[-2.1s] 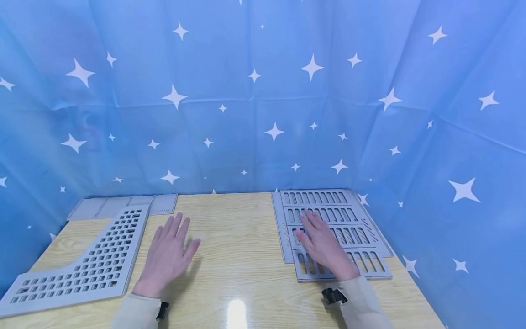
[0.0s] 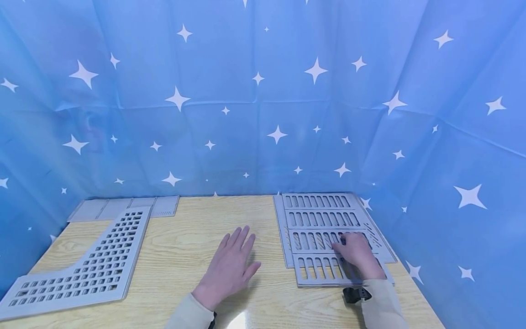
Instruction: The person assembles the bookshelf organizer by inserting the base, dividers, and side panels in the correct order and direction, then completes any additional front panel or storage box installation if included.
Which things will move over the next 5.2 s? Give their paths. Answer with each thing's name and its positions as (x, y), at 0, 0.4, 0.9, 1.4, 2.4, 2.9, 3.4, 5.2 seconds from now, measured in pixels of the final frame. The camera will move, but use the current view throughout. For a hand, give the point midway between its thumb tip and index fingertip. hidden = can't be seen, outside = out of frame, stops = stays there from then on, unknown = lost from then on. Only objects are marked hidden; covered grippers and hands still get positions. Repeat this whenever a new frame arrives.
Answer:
gray slotted base plate: (331, 233) (320, 231) (289, 235) (267, 240) (240, 247) (241, 247) (239, 247) (253, 255)
left hand: (263, 249) (249, 240) (224, 228) (211, 224) (205, 226) (207, 244) (207, 247) unknown
right hand: (344, 245) (336, 243) (316, 246) (291, 253) (266, 256) (290, 258) (286, 261) (304, 263)

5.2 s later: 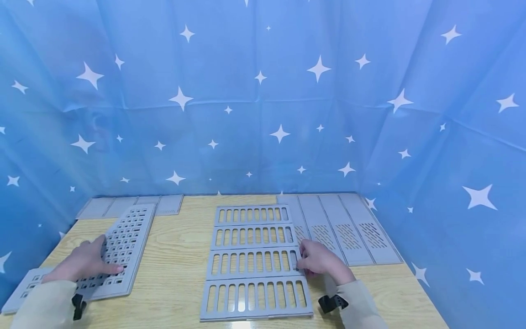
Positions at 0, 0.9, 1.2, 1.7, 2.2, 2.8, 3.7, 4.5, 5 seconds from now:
gray slotted base plate: (255, 254) (254, 254) (254, 255) (258, 260) (262, 267) stops
gray L-shaped lattice divider: hidden (126, 236) (146, 226) (177, 207) (187, 200) (190, 201) (196, 198) (194, 196) (201, 197)
right hand: (306, 263) (300, 245) (298, 242) (302, 241) (308, 250) (307, 246) (301, 235) stops

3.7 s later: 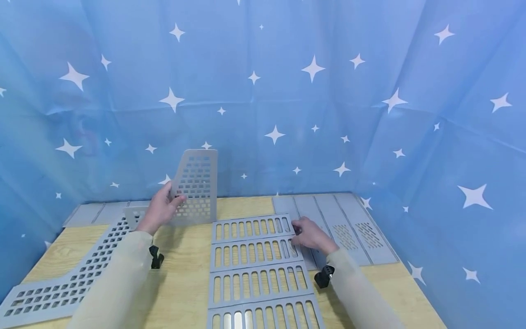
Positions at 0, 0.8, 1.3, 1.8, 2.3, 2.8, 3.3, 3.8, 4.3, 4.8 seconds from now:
gray L-shaped lattice divider: (188, 202) (186, 200) (194, 201) (193, 202) (196, 199) (225, 200) (254, 198) stops
gray L-shaped lattice divider: (95, 269) (95, 269) (95, 269) (95, 269) (95, 269) (95, 269) (95, 269) (95, 269) (95, 269) (107, 279)
left hand: (190, 192) (191, 200) (199, 202) (166, 204) (165, 217) (192, 214) (221, 213) (221, 204) unknown
right hand: (297, 237) (299, 240) (297, 240) (295, 235) (299, 231) (293, 233) (291, 233) (290, 232) (304, 248) (305, 264)

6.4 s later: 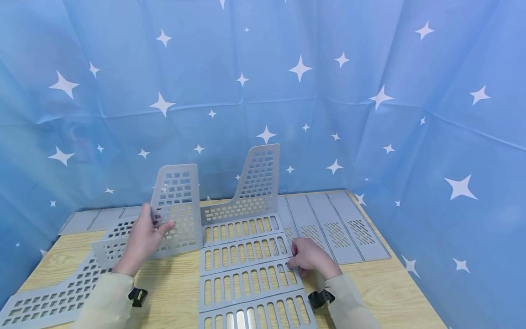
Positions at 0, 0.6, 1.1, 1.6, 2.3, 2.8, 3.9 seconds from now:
gray slotted base plate: (247, 270) (249, 270) (248, 270) (248, 270) (248, 269) (237, 274) (239, 274)
gray L-shaped lattice divider: (162, 231) (162, 231) (174, 230) (174, 230) (177, 229) (215, 226) (247, 219)
left hand: (172, 217) (172, 223) (178, 228) (145, 239) (146, 241) (180, 242) (208, 238)
right hand: (298, 263) (288, 238) (289, 238) (291, 238) (291, 239) (284, 241) (285, 244)

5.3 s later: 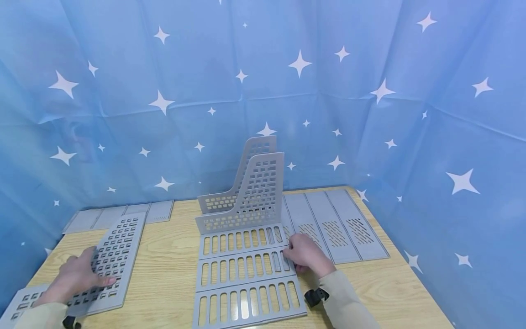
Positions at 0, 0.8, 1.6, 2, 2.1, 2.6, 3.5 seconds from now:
gray L-shaped lattice divider: (99, 272) (145, 242) (157, 240) (169, 240) (169, 240) (170, 242) (215, 238)
left hand: (110, 266) (159, 233) (168, 230) (180, 233) (176, 236) (142, 251) (181, 254)

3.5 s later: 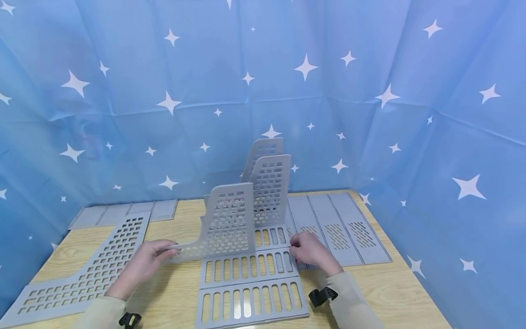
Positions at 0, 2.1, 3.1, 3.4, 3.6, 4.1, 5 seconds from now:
gray slotted base plate: (248, 257) (247, 247) stops
gray L-shaped lattice divider: (219, 238) (251, 216) stops
gray L-shaped lattice divider: (104, 269) (100, 269) (145, 245) (156, 248) (154, 250) (153, 252) (192, 256)
left hand: (184, 252) (121, 260) (165, 230) (173, 235) (172, 236) (171, 243) (200, 253)
right hand: (297, 251) (299, 261) (296, 260) (296, 260) (296, 259) (297, 264) (299, 270)

